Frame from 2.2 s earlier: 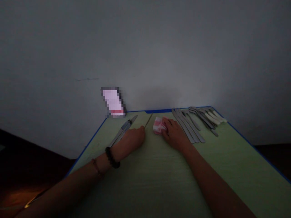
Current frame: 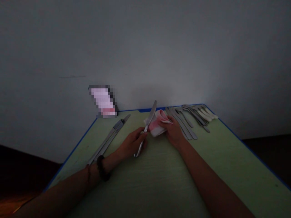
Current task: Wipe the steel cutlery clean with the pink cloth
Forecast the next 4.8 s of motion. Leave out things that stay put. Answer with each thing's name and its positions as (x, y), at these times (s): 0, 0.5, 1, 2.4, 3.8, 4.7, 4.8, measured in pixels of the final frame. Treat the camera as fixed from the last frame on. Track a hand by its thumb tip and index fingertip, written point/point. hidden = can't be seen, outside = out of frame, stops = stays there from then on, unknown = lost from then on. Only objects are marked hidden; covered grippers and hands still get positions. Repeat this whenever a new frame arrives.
pink and white striped cloth: (159, 123) (163, 121) (162, 122) (159, 120) (156, 121) (152, 124) (152, 124)
steel table knife: (146, 128) (147, 128) (151, 124) (151, 120) (158, 121) (158, 118) (158, 117)
left hand: (148, 134)/(150, 132) (146, 132)/(151, 131) (147, 135)/(150, 123) (145, 129)/(149, 133) (148, 137)/(151, 147) stops
right hand: (160, 123)/(163, 118) (167, 116)/(167, 112) (163, 120)/(164, 116) (168, 118)/(165, 117) (156, 122)/(154, 120) (151, 129)/(148, 126) (150, 130)/(147, 127)

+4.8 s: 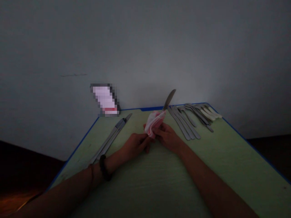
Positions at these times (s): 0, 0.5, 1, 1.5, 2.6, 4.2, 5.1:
pink and white striped cloth: (155, 123) (153, 123) (153, 123) (156, 122) (156, 123) hidden (172, 118)
steel table knife: (160, 116) (158, 119) (158, 119) (161, 119) (159, 120) (160, 127) (162, 128)
left hand: (152, 138)/(152, 146) (153, 137)/(152, 148) (153, 139)/(151, 150) (152, 136)/(152, 144) (151, 136)/(146, 147) (153, 140)/(150, 146) (154, 141)/(151, 147)

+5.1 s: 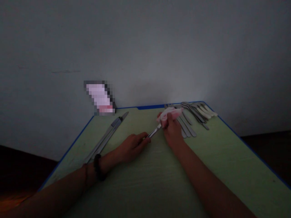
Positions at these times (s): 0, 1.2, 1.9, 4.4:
steel table knife: (159, 126) (159, 129) (158, 129) (153, 126)
left hand: (150, 139)/(148, 145) (147, 141)/(147, 137) (148, 139)/(145, 147) (146, 131)/(142, 143)

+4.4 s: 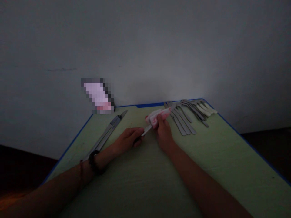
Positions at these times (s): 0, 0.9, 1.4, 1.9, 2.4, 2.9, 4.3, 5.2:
pink and white striped cloth: hidden (157, 118) (161, 117) (170, 113) (180, 109) (156, 117) (167, 113) (147, 114)
steel table knife: (152, 125) (152, 128) (154, 130) (158, 126) (160, 130) (157, 120) (157, 127) (145, 120)
left hand: (145, 130)/(142, 141) (147, 139)/(144, 146) (147, 140)/(144, 144) (148, 140)/(144, 144) (149, 142)/(144, 148) (147, 137)/(142, 149) (148, 138)/(140, 152) (142, 127)/(138, 141)

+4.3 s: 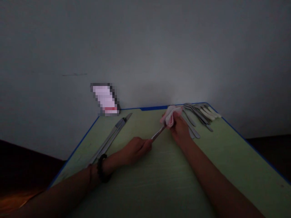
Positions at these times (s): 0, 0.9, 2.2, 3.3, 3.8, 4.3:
pink and white striped cloth: (171, 116) (151, 117) (173, 112) (151, 123) (156, 122) (154, 123)
steel table knife: (161, 130) (148, 121) (158, 135) (158, 115) (156, 124) (164, 126)
left hand: (152, 141)/(144, 154) (146, 130)/(143, 143) (151, 146)/(148, 150) (148, 131)/(145, 144) (151, 136)/(151, 145) (154, 141)/(149, 150)
right hand: (174, 111)/(169, 112) (153, 114)/(150, 119) (175, 107)/(173, 109) (149, 123)/(149, 125) (156, 119)/(154, 122) unknown

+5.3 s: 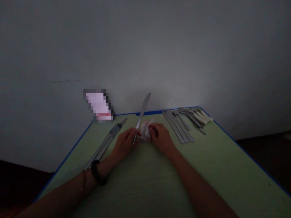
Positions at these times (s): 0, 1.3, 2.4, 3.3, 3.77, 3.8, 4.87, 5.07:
pink and white striped cloth: (145, 130) (147, 134) (148, 136) (149, 132) (148, 130) (148, 129) (149, 129) (151, 127)
steel table knife: (140, 120) (162, 126) (170, 128) stops
steel table knife: (111, 139) (111, 139) (111, 139) (117, 142) hidden hidden (132, 124) (137, 126)
left hand: (137, 130)/(140, 136) (144, 143)/(147, 139) (140, 143)/(146, 137) (117, 153)/(123, 148) unknown
right hand: (152, 130)/(148, 126) (164, 129)/(163, 127) (158, 126)/(156, 120) (157, 132)/(154, 123) (146, 138)/(149, 133) (147, 138)/(149, 133) (158, 122)/(156, 126) (161, 122)/(159, 123)

